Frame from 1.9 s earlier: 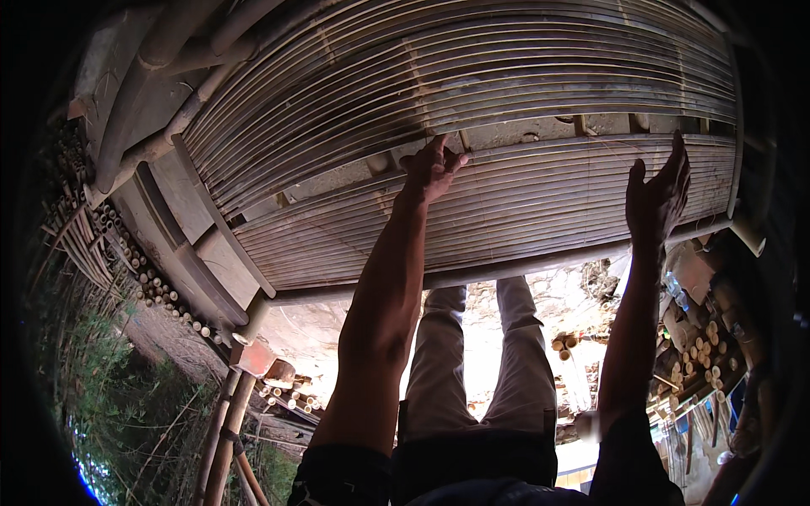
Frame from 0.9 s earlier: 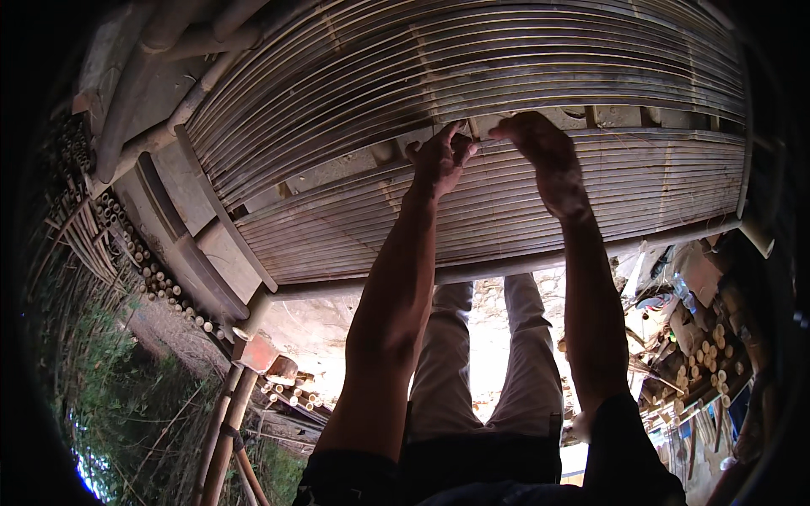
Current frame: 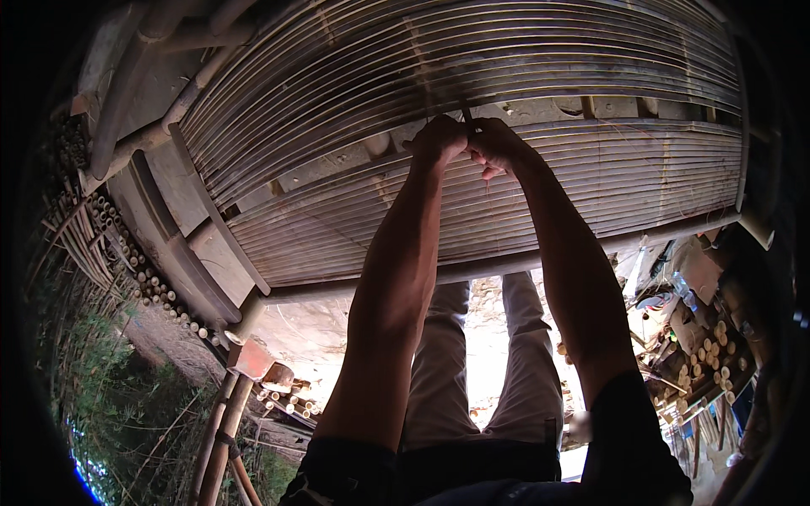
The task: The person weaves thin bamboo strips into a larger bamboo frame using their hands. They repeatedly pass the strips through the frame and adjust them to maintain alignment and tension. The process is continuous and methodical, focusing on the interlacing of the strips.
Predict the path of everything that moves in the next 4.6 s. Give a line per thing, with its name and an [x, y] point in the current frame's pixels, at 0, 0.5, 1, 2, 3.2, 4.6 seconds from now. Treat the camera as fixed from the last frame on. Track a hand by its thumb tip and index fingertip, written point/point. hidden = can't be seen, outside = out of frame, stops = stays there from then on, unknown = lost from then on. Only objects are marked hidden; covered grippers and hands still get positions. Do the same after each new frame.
thin bamboo binding strip: hidden hidden hidden hidden [306, 200] [323, 246]
left hand: [471, 137]/[461, 134] [447, 140]/[443, 132] [455, 142]/[448, 141] [387, 227]/[356, 236] [273, 212]/[266, 202] [292, 201]/[294, 189]
right hand: [465, 147]/[463, 141] [486, 172]/[490, 136] [656, 111]/[593, 80] [661, 250]/[659, 233] [336, 170]/[344, 170] [353, 313]/[368, 311]

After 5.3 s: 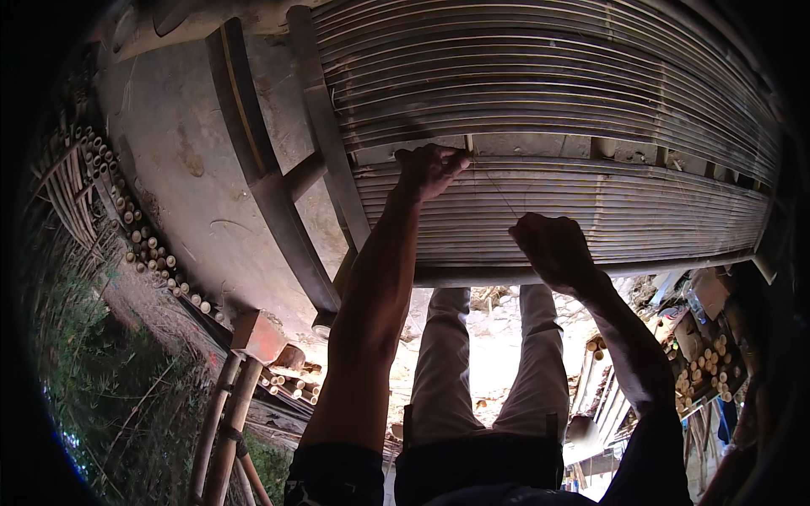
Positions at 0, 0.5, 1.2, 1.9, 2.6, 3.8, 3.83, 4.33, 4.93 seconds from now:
thin bamboo binding strip: [499, 190] [475, 187] [466, 173] [459, 160] [452, 145] [507, 188] [512, 182] hidden hidden
left hand: [471, 161]/[459, 159] [469, 161]/[453, 164] [459, 150]/[447, 138] [454, 143]/[450, 135] [437, 147]/[441, 147] [457, 157]/[448, 156] [458, 155]/[449, 154] [512, 149]/[502, 133] [642, 156]/[620, 155]
right hand: [513, 234]/[523, 234] [569, 233]/[576, 181] [658, 207]/[669, 193] [460, 148]/[472, 137] [491, 134]/[471, 119] [536, 224]/[544, 225] [538, 220]/[545, 218] [659, 257]/[665, 245] [710, 180]/[702, 169]

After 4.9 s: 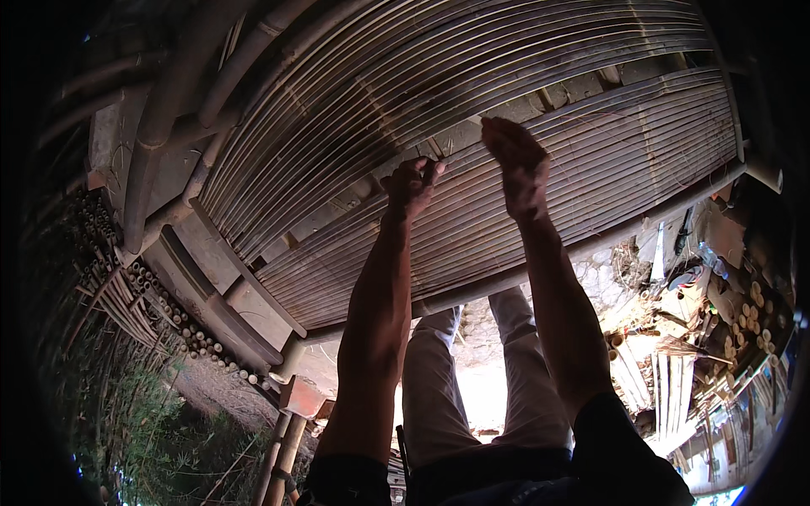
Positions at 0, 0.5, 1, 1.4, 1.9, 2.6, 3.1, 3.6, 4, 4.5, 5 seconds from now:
thin bamboo binding strip: [458, 143] [437, 156] [443, 161] [479, 194] [459, 156] hidden hidden hidden hidden hidden hidden
thin bamboo binding strip: hidden hidden hidden hidden hidden hidden hidden [543, 127] [563, 109] [534, 124] [567, 135]
left hand: [445, 161]/[433, 171] [435, 153]/[434, 152] [424, 160]/[423, 164] [436, 163]/[430, 155] [447, 161]/[442, 164] [446, 164]/[426, 150] [512, 133]/[493, 124] [532, 122]/[517, 132] [536, 121]/[519, 133] [525, 117]/[518, 119] [534, 115]/[521, 106]
right hand: [505, 135]/[498, 126] [459, 148]/[467, 146] [453, 151]/[449, 142] [527, 242]/[536, 234] [510, 98]/[501, 90] [520, 184]/[521, 174] [617, 152]/[625, 129] [571, 129]/[570, 119] [603, 83]/[604, 82] [534, 112]/[535, 116] [603, 175]/[602, 155]

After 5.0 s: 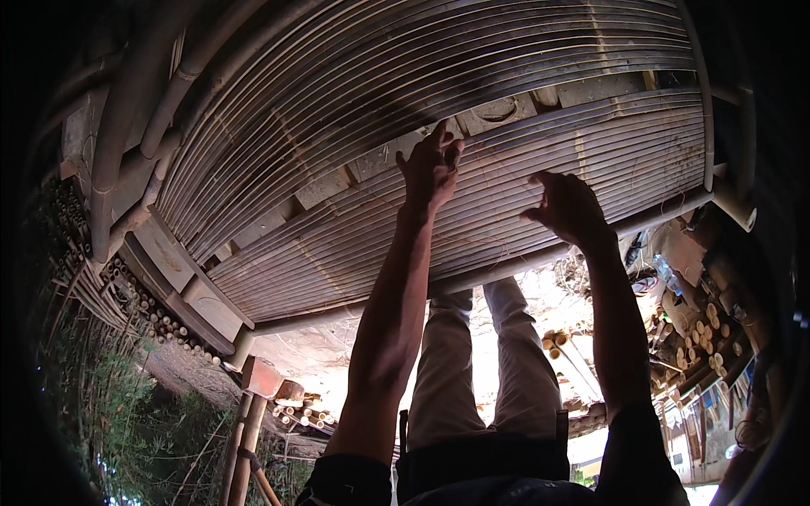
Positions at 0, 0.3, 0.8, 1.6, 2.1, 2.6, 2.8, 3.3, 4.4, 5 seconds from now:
thin bamboo binding strip: [494, 162] [506, 199] [467, 175] hidden hidden hidden hidden hidden hidden hidden
thin bamboo binding strip: hidden hidden hidden [638, 187] [625, 182] [625, 175] [625, 169] [622, 163] [721, 146] [649, 101]
left hand: [459, 140]/[449, 128] [473, 141]/[465, 144] [474, 142]/[464, 147] [579, 124]/[568, 106] [643, 111]/[625, 92] [643, 113]/[629, 100] [638, 104]/[625, 100] [633, 100]/[624, 99] stops
right hand: [529, 207]/[532, 185] [538, 268]/[529, 286] [475, 209]/[490, 209] [666, 185]/[669, 173] [667, 113]/[667, 111] [677, 95]/[671, 100] [654, 87]/[651, 92] [665, 117]/[672, 101] [787, 198]/[786, 181] [680, 88]/[680, 87]

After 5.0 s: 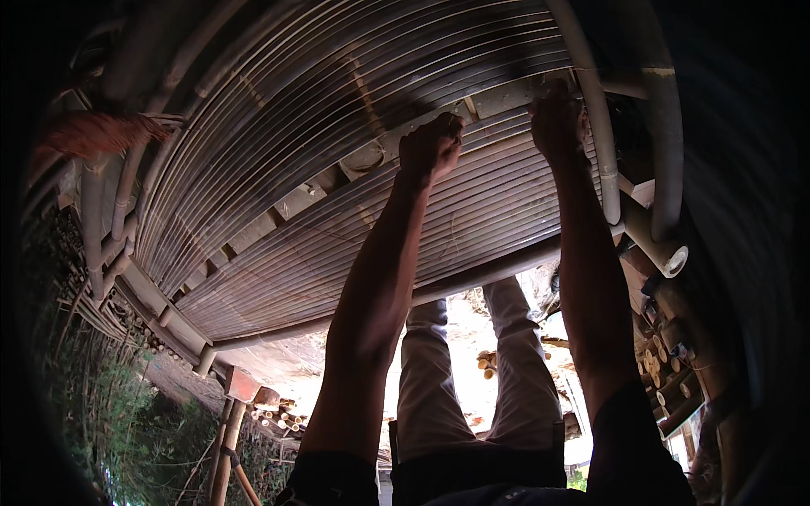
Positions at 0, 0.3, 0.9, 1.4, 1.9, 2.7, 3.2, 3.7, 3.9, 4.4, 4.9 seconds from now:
thin bamboo binding strip: [494, 124] [470, 136] [469, 139] [486, 183] [484, 163] [451, 227] [501, 150] [491, 116] [470, 121] [470, 116] [512, 169]
left hand: [458, 127]/[456, 128] [469, 120]/[466, 112] [468, 135]/[462, 132] [468, 126]/[454, 133] [473, 126]/[462, 136] [338, 146]/[350, 154] [413, 147]/[402, 146] [469, 119]/[458, 122] [462, 119]/[453, 114] [446, 112]/[440, 111] [469, 119]/[452, 110]
right hand: [537, 94]/[547, 90] [467, 113]/[478, 119] [481, 151]/[475, 115] [579, 202]/[553, 224] [517, 198]/[533, 199] [702, 171]/[695, 152] [624, 139]/[617, 135] [517, 85]/[527, 93] [466, 111]/[481, 107] [480, 96]/[481, 93] [546, 221]/[558, 211]

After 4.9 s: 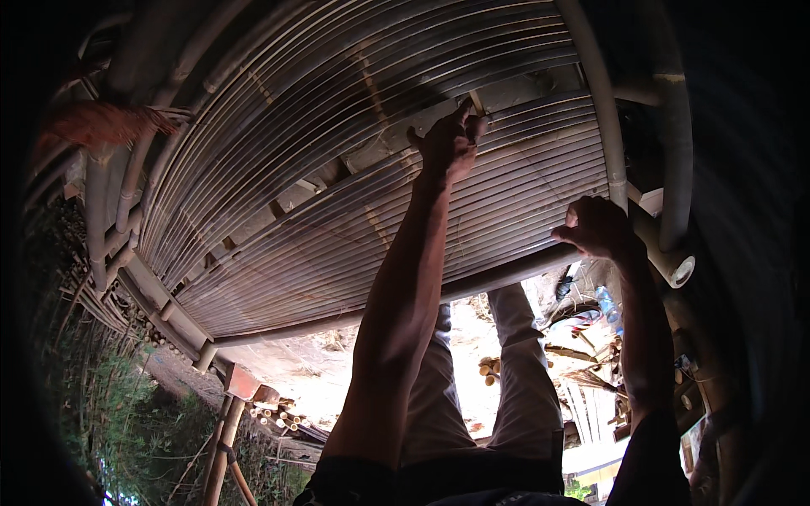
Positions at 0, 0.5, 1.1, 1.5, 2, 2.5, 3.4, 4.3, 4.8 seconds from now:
thin bamboo binding strip: [521, 175] [497, 123] [514, 117] hidden hidden hidden hidden hidden hidden
left hand: [480, 122]/[463, 112] [480, 124]/[468, 128] [479, 124]/[465, 130] [483, 124]/[469, 125] [494, 120]/[480, 106] [382, 175]/[360, 152] [434, 159]/[415, 138] [483, 125]/[475, 126] [291, 215]/[286, 210]
right hand: [554, 229]/[567, 218] [579, 63]/[563, 50] [560, 124]/[563, 112] [561, 123]/[563, 107] [578, 109]/[575, 91] [576, 114]/[565, 97] [545, 147]/[555, 140] [593, 157]/[582, 135] [409, 229]/[419, 205]

